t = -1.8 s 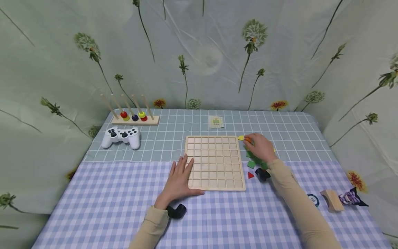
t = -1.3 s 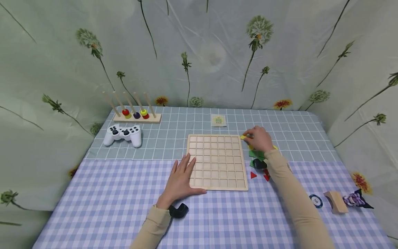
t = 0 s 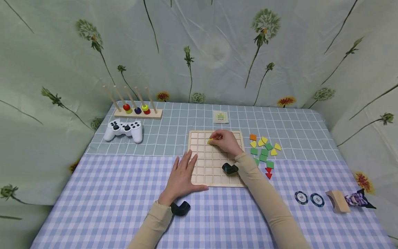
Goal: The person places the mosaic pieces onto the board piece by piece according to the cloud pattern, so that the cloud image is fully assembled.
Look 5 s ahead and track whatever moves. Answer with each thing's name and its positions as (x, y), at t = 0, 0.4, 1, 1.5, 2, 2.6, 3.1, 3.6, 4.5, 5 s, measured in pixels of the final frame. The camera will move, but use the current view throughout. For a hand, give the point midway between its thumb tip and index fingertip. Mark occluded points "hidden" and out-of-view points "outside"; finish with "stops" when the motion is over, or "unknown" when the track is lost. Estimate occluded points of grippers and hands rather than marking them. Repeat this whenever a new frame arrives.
orange square mosaic piece: (253, 137) (253, 137) (253, 137) (253, 137) (253, 137) (252, 138) (230, 137) (216, 141) stops
right hand: (208, 141) (207, 141) (209, 142) (236, 137) (252, 138) (251, 139) (227, 139) (215, 140) (216, 142) (242, 138)

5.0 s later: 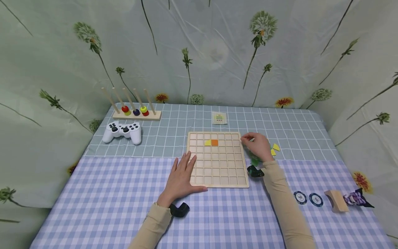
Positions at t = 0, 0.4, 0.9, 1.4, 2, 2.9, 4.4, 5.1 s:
yellow mosaic piece: (251, 145) (251, 145) (251, 143) (247, 140) (225, 142) (221, 143) stops
right hand: (241, 139) (252, 145) (250, 144) (245, 142) (223, 142) (221, 143) (260, 146) (257, 145)

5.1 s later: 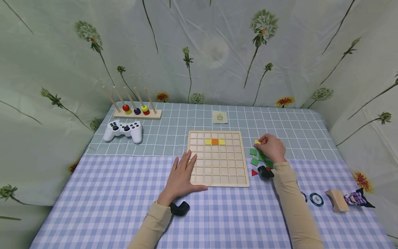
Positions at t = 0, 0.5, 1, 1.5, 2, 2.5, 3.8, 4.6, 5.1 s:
yellow mosaic piece: (257, 142) (242, 137) (211, 142) (203, 147) stops
green square mosaic piece: (253, 151) (253, 151) (253, 151) (253, 151) (253, 151) (253, 151) (253, 151) (252, 153) (242, 144)
right hand: (257, 144) (238, 137) (209, 144) (199, 147) (198, 147) (199, 148) (254, 149) (253, 154) (241, 146)

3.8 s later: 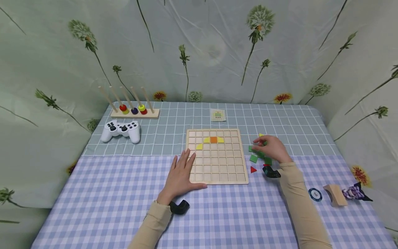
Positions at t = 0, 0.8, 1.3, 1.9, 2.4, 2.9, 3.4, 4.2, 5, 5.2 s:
green square mosaic piece: (251, 149) (250, 150) (240, 142) (209, 144) (207, 146) stops
green square mosaic piece: (254, 159) (254, 159) (254, 159) (254, 159) (254, 159) (254, 159) (254, 159) (254, 159) (247, 149) (237, 145)
right hand: (252, 146) (251, 152) (240, 143) (209, 144) (205, 145) (207, 147) (240, 148) (252, 162) (245, 151) (236, 148)

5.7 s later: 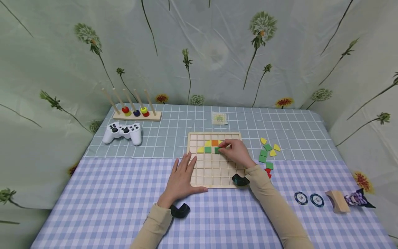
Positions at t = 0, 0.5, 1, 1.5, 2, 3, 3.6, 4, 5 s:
green square mosaic piece: (263, 153) (263, 153) (263, 153) (263, 153) (263, 153) (262, 152) (229, 149) (223, 150) (222, 149)
right hand: (218, 149) (215, 148) (214, 149) (229, 151) (258, 152) (261, 153) (230, 149) (223, 148) (223, 149)

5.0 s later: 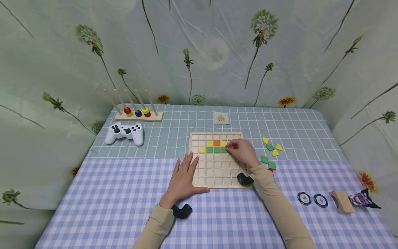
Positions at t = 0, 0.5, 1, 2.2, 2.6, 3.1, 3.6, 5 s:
yellow mosaic piece: (279, 147) (279, 147) (279, 147) (273, 141) (251, 142) (235, 148) (231, 150) (231, 150)
right hand: (225, 149) (253, 145) (281, 146) (273, 142) (251, 144) (236, 148) (232, 149) (267, 141)

